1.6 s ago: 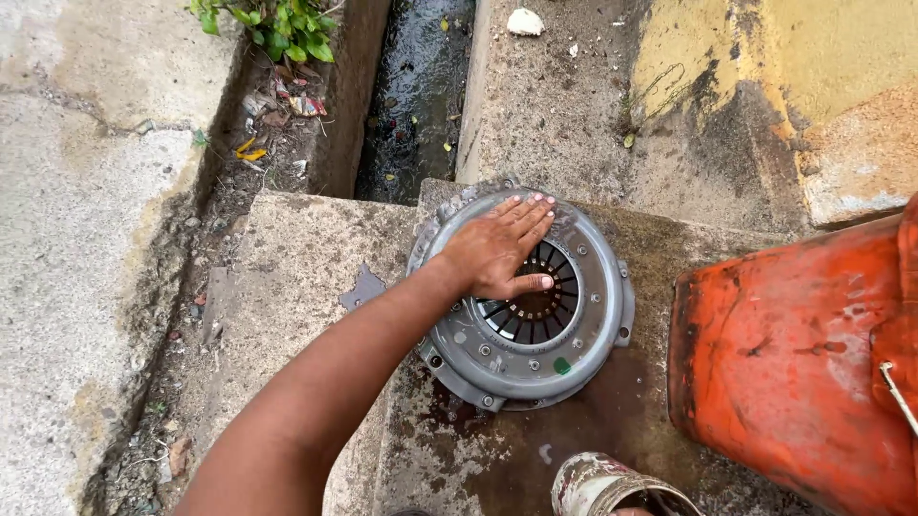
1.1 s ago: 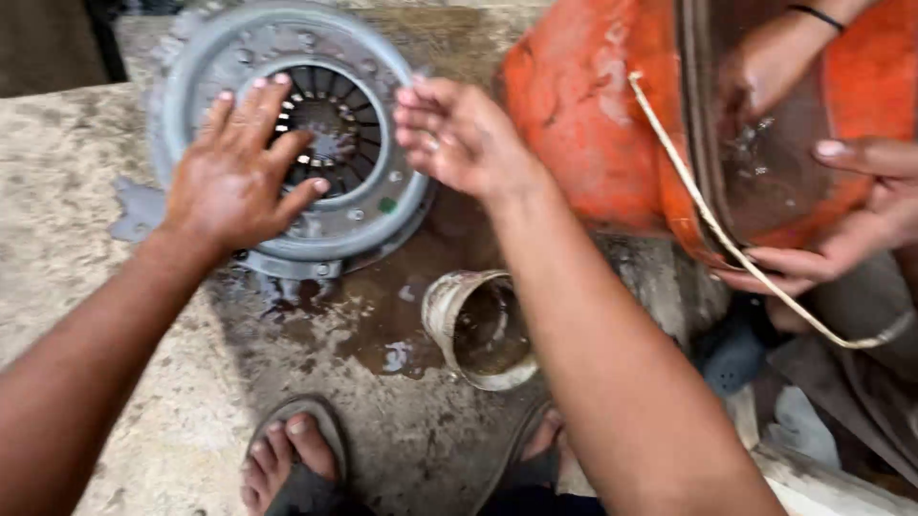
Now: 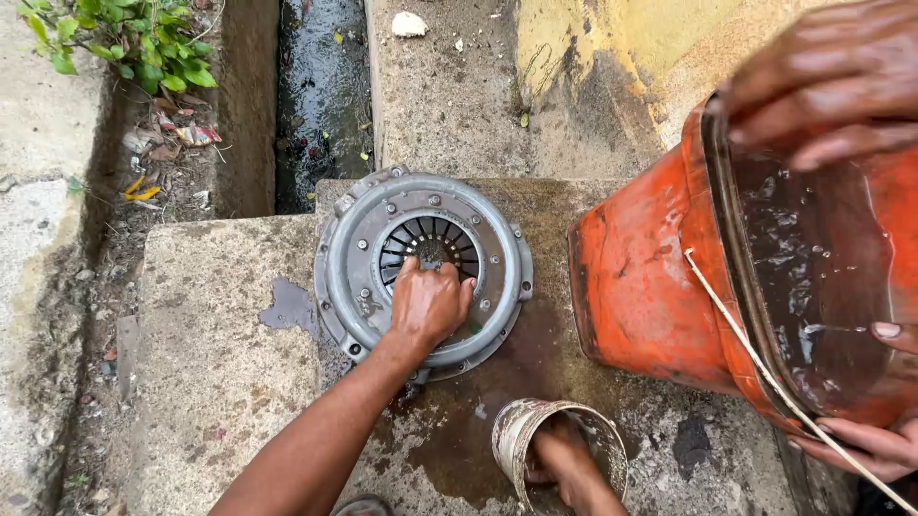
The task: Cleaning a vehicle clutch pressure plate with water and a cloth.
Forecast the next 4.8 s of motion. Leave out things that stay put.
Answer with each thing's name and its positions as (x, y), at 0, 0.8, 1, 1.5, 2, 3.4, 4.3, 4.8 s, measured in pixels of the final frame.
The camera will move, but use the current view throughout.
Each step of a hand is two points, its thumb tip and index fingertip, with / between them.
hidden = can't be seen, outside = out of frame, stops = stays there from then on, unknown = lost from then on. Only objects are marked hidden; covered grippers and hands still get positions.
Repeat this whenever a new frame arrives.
left hand: (471, 281)/(447, 289) (458, 276)/(444, 257) (454, 270)/(401, 223) (514, 272)/(486, 209) (516, 347)/(504, 289) (421, 209)/(383, 197) (388, 319)/(325, 292) (461, 366)/(478, 325)
right hand: (531, 429)/(527, 428) (657, 144)/(622, 156) (717, 175)/(680, 180) (718, 165)/(678, 168) (565, 290)/(551, 284) (464, 336)/(466, 366) (553, 327)/(557, 334) (535, 444)/(523, 448)

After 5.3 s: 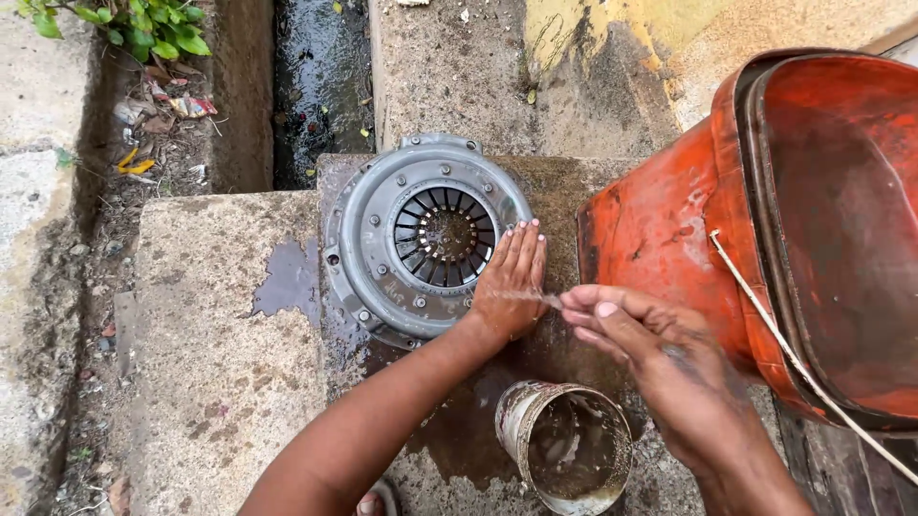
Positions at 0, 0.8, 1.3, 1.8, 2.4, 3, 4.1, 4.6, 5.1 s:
small dirty white pail: (565, 446) (565, 446) (565, 446) (565, 446) (565, 446) (565, 446) (518, 443) (618, 398) outside
left hand: (547, 299)/(536, 242) (535, 353)/(533, 279) (539, 355)/(525, 296) (407, 394)/(378, 336) (481, 408)/(470, 357) (460, 392)/(475, 355) (414, 379)/(405, 347) (417, 353)/(395, 353) (458, 293)/(446, 256)
right hand: (594, 321)/(560, 321) (594, 374)/(590, 389) (546, 421)/(540, 438) (543, 420)/(552, 434) (565, 407)/(551, 421) (537, 412)/(539, 429) (531, 476)/(512, 444) (645, 437)/(634, 401) outside

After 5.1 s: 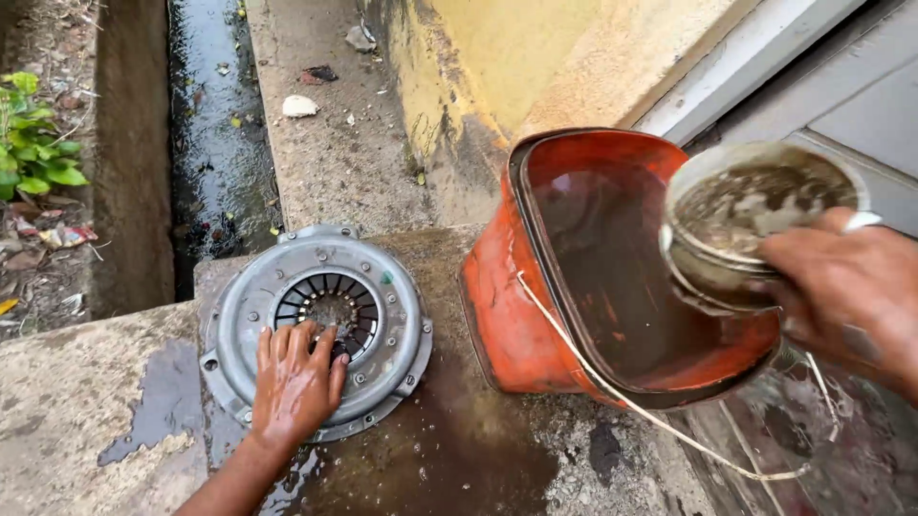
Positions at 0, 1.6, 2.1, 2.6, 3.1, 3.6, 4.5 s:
small dirty white pail: (757, 226) (592, 401) (452, 450) (451, 459) (451, 459) (451, 459) (475, 464)
left hand: (346, 359)/(331, 327) (344, 361)/(328, 324) (341, 361)/(325, 326) (415, 385)/(405, 332) (430, 297)/(386, 254) (379, 426)/(359, 366) (311, 359)/(255, 322)
right hand: (794, 269)/(792, 237) (665, 472)/(647, 459) (503, 503)/(483, 493) (458, 462)/(462, 471) (475, 379)/(452, 377) (469, 423)/(461, 433) outside/(478, 508)

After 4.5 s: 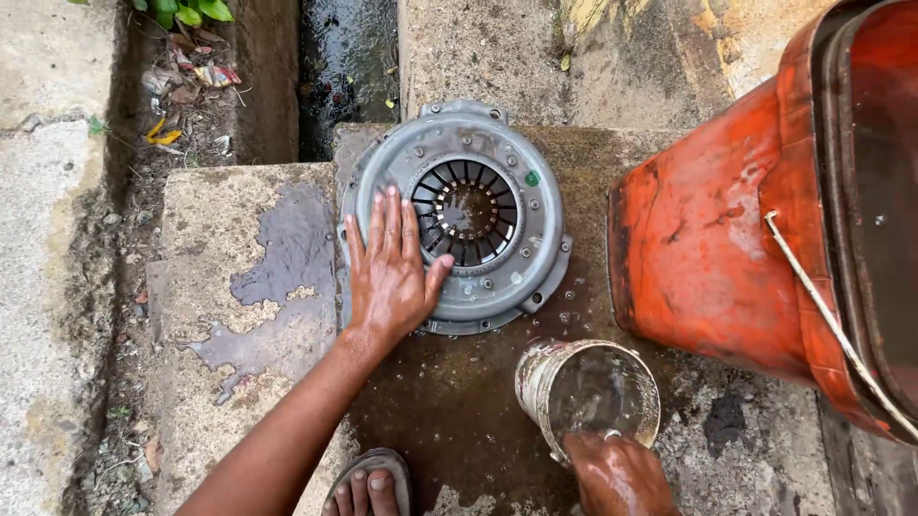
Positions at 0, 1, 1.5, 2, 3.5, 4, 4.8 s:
grey metal clutch pressure plate: (456, 218) (456, 218) (456, 218) (456, 218) (454, 244) (460, 231) (460, 231)
small dirty white pail: (588, 403) (556, 402) (543, 402) hidden (591, 424) (591, 424) (613, 398)
left hand: (450, 255)/(400, 202) (479, 304)/(454, 239) (435, 278)/(395, 212) (466, 249)/(477, 238) (509, 247)/(494, 247) (448, 260)/(450, 246) (422, 378)/(387, 299)

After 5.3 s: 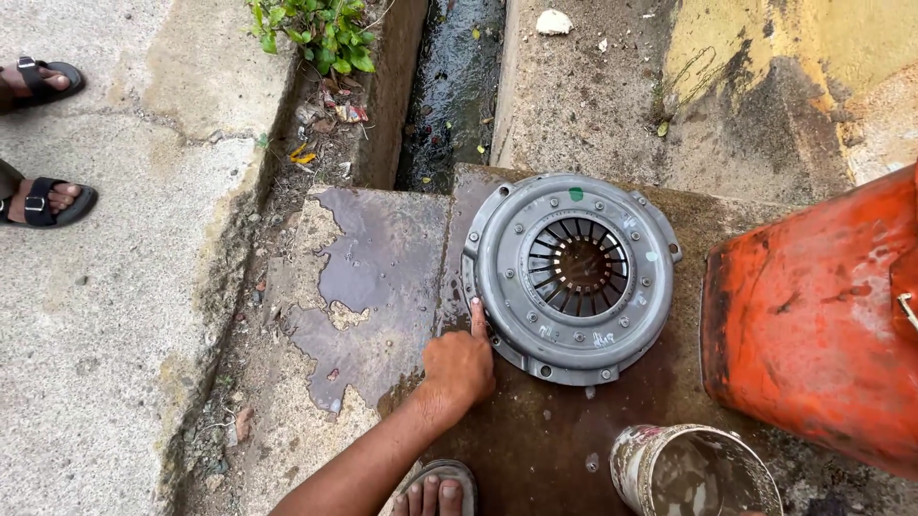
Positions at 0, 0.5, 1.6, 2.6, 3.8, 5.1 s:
small dirty white pail: (681, 474) (678, 474) (665, 492) stops
left hand: (485, 367)/(469, 296) (462, 332)/(452, 279) (458, 267)/(447, 251) (428, 262)/(420, 245) (448, 265)/(438, 249) (450, 273)/(438, 262)

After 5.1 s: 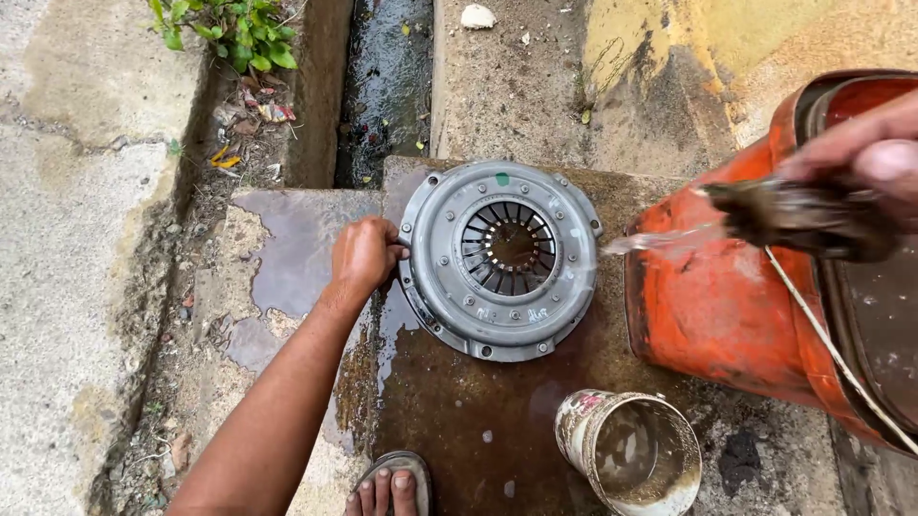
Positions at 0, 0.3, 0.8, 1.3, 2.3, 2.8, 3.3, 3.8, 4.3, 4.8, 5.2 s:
brown cloth rag: (803, 218) (502, 251) (529, 253) (554, 255) (557, 275) (558, 283) (538, 189) (533, 184) (464, 177) (400, 221) (405, 193)
left hand: (405, 253)/(393, 243) (404, 255)/(390, 246) (382, 230)/(386, 216) (509, 269)/(508, 230) (493, 217)/(476, 191) (514, 280)/(495, 205) (515, 276)/(495, 205) (516, 273)/(495, 203) (506, 278)/(490, 233) (503, 277)/(498, 260) (501, 283)/(494, 268)
right hand: (859, 167)/(823, 162) (638, 179)/(632, 170) (500, 251)/(502, 249) (577, 249)/(568, 247) (567, 307)/(565, 267) (573, 286)/(565, 261) (552, 198)/(553, 188) (543, 199)/(543, 192) (485, 169)/(473, 166) (421, 195)/(406, 198) (425, 203)/(424, 204)

